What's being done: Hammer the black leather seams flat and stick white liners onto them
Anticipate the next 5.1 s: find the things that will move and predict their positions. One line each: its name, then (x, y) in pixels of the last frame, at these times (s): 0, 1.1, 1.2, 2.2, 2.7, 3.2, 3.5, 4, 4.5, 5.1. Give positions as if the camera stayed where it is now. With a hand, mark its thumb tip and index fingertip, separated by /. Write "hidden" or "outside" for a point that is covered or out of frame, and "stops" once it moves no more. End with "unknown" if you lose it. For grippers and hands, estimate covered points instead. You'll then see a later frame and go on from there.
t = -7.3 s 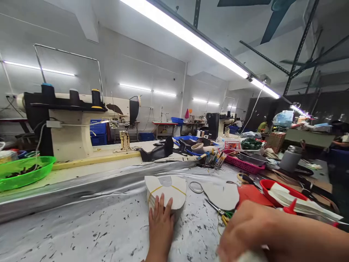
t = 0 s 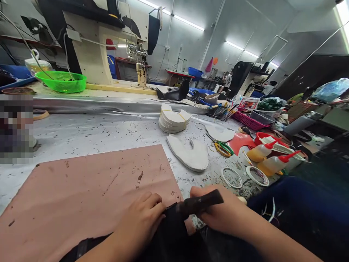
black leather boot upper: (161, 244) (162, 237) (162, 236) (163, 238) (160, 241) (154, 250) (150, 254) outside outside outside
hammer with wooden handle: (210, 202) (196, 197) (195, 196) (194, 194) (188, 202) (182, 205) (178, 206) (167, 214) (144, 219) (131, 232)
left hand: (158, 211)/(163, 216) (156, 209)/(159, 212) (154, 210)/(159, 215) (152, 216)/(162, 219) (151, 215)/(160, 223) (145, 223)/(154, 226) (135, 255)/(151, 239) (110, 246)/(122, 247) (82, 259)/outside outside
right hand: (199, 207)/(198, 209) (187, 199)/(182, 201) (186, 200)/(182, 201) (180, 196)/(177, 199) (180, 202)/(177, 204) (174, 203)/(171, 208) (168, 207)/(166, 211) (160, 216)/(154, 221) (137, 225)/(131, 235) (125, 232)/(118, 242)

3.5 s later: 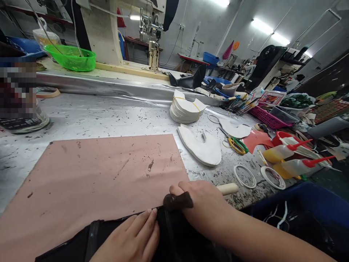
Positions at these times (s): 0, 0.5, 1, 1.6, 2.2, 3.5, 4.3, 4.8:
black leather boot upper: (161, 240) (142, 250) outside outside outside outside outside outside
hammer with wooden handle: (190, 198) (179, 204) (156, 206) (143, 217) (144, 209) (118, 226) (116, 212) (99, 217)
left hand: (146, 240)/(161, 225) (121, 228)/(133, 230) (93, 236)/(106, 247) (78, 244)/(92, 252) (71, 246)/(89, 251) (54, 260)/(74, 257) outside outside
right hand: (179, 197)/(177, 201) (170, 205)/(164, 209) (147, 211)/(141, 219) (135, 216)/(128, 224) (128, 213)/(120, 222) (108, 226)/(102, 235) (97, 226)/(93, 232) (76, 236)/(75, 241)

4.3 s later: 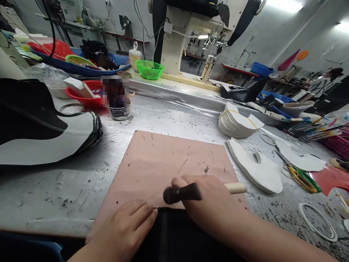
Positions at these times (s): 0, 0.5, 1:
black leather boot upper: (183, 239) (183, 243) (181, 250)
hammer with wooden handle: (194, 191) (184, 190) (178, 192)
left hand: (149, 221)/(159, 216) (144, 242)/(155, 230) (141, 246)/(153, 231)
right hand: (181, 196)/(176, 200) (170, 196)/(166, 200) (165, 199)/(160, 203)

